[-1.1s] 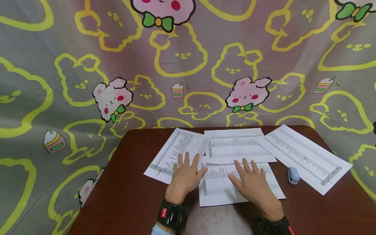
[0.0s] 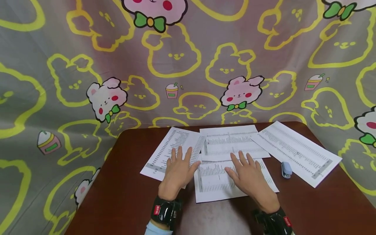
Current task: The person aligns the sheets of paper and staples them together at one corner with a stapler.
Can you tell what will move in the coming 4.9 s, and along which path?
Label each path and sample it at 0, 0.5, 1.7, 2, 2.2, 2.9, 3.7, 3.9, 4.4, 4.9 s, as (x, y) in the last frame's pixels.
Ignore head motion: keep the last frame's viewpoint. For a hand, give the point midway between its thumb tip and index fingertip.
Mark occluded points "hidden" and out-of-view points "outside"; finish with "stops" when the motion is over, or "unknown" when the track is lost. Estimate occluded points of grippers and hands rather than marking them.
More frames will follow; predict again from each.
left hand: (187, 154) (178, 153) (163, 150) (158, 150) (156, 150) (146, 151) (140, 156) (139, 158) (138, 161) (137, 165)
right hand: (219, 160) (214, 160) (204, 160) (201, 161) (199, 161) (193, 162) (186, 167) (185, 170) (182, 174) (179, 176)

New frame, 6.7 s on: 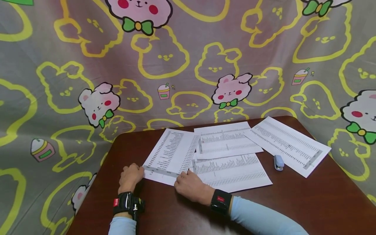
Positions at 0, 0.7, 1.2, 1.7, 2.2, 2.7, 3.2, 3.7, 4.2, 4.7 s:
printed white paper sheet: (170, 155) (170, 155) (170, 155) (169, 153) (166, 150) (165, 142) (174, 144) (180, 151) (179, 143) (181, 138)
left hand: (134, 168) (136, 167) (139, 166) (137, 160) (133, 153) (133, 145) (140, 142) (145, 143) (135, 139) (132, 146)
right hand: (172, 183) (171, 185) (171, 184) (171, 184) (174, 168) (172, 143) (168, 128) (170, 131) (172, 127) (175, 121)

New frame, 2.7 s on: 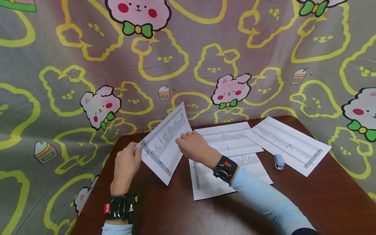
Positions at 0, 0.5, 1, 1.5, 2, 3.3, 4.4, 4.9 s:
printed white paper sheet: (166, 143) (174, 145) (180, 152) (179, 143) (181, 138) (178, 132) (175, 136) (170, 140)
left hand: (134, 146) (141, 143) (145, 144) (135, 140) (133, 147) (152, 143) (139, 142) (132, 141)
right hand: (172, 144) (168, 128) (170, 132) (172, 128) (175, 122) (179, 116) (187, 122) (187, 125)

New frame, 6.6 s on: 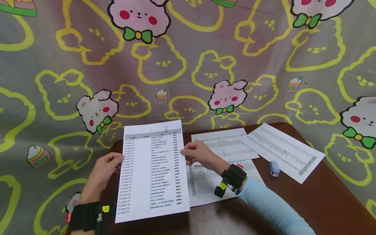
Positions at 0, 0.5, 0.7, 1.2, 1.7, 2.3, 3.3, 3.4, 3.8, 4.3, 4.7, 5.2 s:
printed white paper sheet: (153, 168) (150, 176) (149, 179) (151, 185) (152, 190) (151, 195) (151, 201) stops
left hand: (119, 153) (119, 160) (119, 163) (122, 168) (122, 174) (122, 181) (122, 187) stops
right hand: (174, 151) (171, 159) (171, 162) (172, 169) (173, 174) (173, 180) (172, 185) stops

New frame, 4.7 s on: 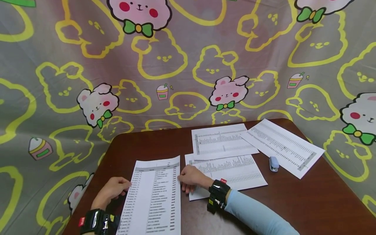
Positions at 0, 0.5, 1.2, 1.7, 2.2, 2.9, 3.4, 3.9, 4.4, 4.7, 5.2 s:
left hand: (125, 182) (125, 183) (125, 168) (153, 157) (173, 156) (178, 164) (178, 164) stops
right hand: (173, 179) (174, 179) (178, 165) (195, 155) (216, 152) (240, 156) (246, 160) (246, 163) stops

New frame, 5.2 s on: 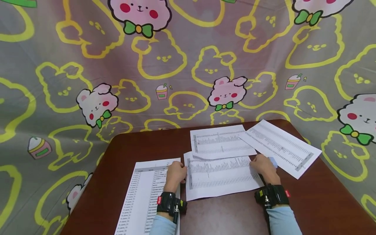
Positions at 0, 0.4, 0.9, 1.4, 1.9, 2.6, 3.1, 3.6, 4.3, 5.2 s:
printed white paper sheet: (222, 174) (222, 173) (223, 172) (224, 170) (225, 171) (224, 173) (220, 172) (216, 175) (213, 188) (214, 190)
left hand: (178, 167) (179, 165) (178, 166) (178, 169) (178, 170) (178, 172) (178, 168) (173, 168) stops
right hand: (243, 164) (244, 162) (246, 162) (245, 162) (246, 161) (244, 162) (243, 164) (242, 161) (217, 161) (215, 161)

